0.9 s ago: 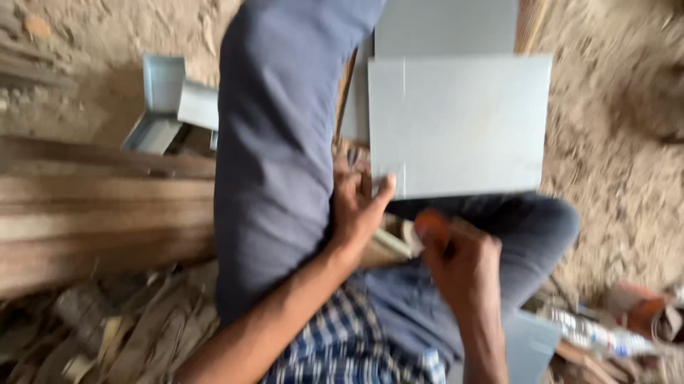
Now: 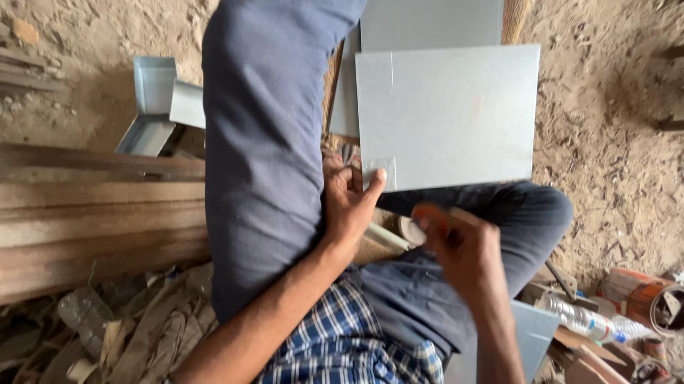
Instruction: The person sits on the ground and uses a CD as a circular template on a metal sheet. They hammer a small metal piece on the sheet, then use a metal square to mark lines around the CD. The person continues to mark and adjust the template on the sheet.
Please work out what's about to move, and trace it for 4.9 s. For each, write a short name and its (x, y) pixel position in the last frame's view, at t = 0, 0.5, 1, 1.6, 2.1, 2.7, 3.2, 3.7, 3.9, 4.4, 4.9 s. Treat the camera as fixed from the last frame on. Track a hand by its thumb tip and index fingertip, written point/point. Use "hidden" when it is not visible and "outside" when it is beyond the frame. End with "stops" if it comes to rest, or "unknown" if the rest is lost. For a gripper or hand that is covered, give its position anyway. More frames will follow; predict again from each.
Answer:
light grey rectangular metal sheet: (447, 118) (447, 126) (446, 123) (443, 142) (454, 131) (452, 135) (451, 137) (450, 131) (453, 130) (457, 139) (466, 148)
small orange and blue disc: (427, 218) (401, 159) (385, 164) (359, 181) (383, 167) (379, 169) (370, 169) (374, 162) (389, 163) (362, 149) (553, 152)
small square metal piece: (379, 175) (379, 180) (379, 181) (368, 194) (379, 181) (378, 183) (375, 184) (377, 178) (381, 181) (373, 184) (381, 184)
left hand: (382, 170)/(370, 190) (384, 176)/(382, 191) (385, 178)/(381, 196) (384, 182)/(371, 202) (390, 181)/(376, 202) (390, 183)/(386, 193) (389, 182)/(382, 199) (386, 181)/(380, 197) (385, 183)/(380, 197) (387, 182)/(377, 202) (371, 185)/(374, 189)
right hand: (422, 220)/(422, 218) (402, 161)/(400, 155) (384, 172)/(384, 165) (382, 181)/(370, 171) (395, 176)/(388, 164) (390, 177)/(384, 171) (383, 178)/(380, 170) (384, 173)/(380, 165) (395, 172)/(386, 164) (382, 173)/(375, 165) (548, 150)/(549, 144)

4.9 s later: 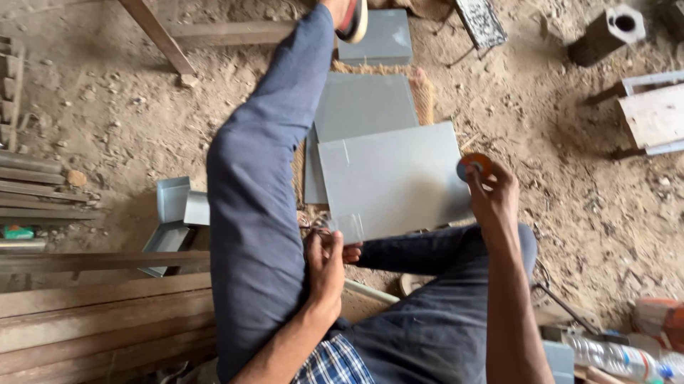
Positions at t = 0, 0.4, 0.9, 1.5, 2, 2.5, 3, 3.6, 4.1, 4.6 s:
light grey rectangular metal sheet: (397, 182) (419, 202) (430, 215) (393, 161) (382, 153) (382, 153) (375, 164) stops
small orange and blue disc: (474, 169) (496, 217) (493, 244) (407, 231) (406, 228) (400, 174) (377, 186) (368, 182) stops
small square metal piece: (345, 229) (325, 233) (333, 245) (341, 243) (344, 233) (334, 235) (342, 233) (359, 230) (366, 235) (367, 236)
left hand: (337, 231)/(342, 235) (320, 242)/(339, 236) (327, 250)/(343, 238) (330, 245)/(336, 233) (339, 239)/(342, 246) (325, 240)/(332, 225) (339, 248)/(341, 247) (328, 237)/(341, 237) (321, 240)/(333, 239) (319, 239)/(329, 237)
right hand: (469, 168)/(470, 163) (493, 220)/(495, 204) (493, 244)/(482, 240) (405, 230)/(396, 235) (402, 232)/(400, 239) (393, 175)/(397, 155) (372, 191)/(379, 174) (367, 256)/(368, 219) (365, 261)/(378, 231) (366, 261)/(369, 226)

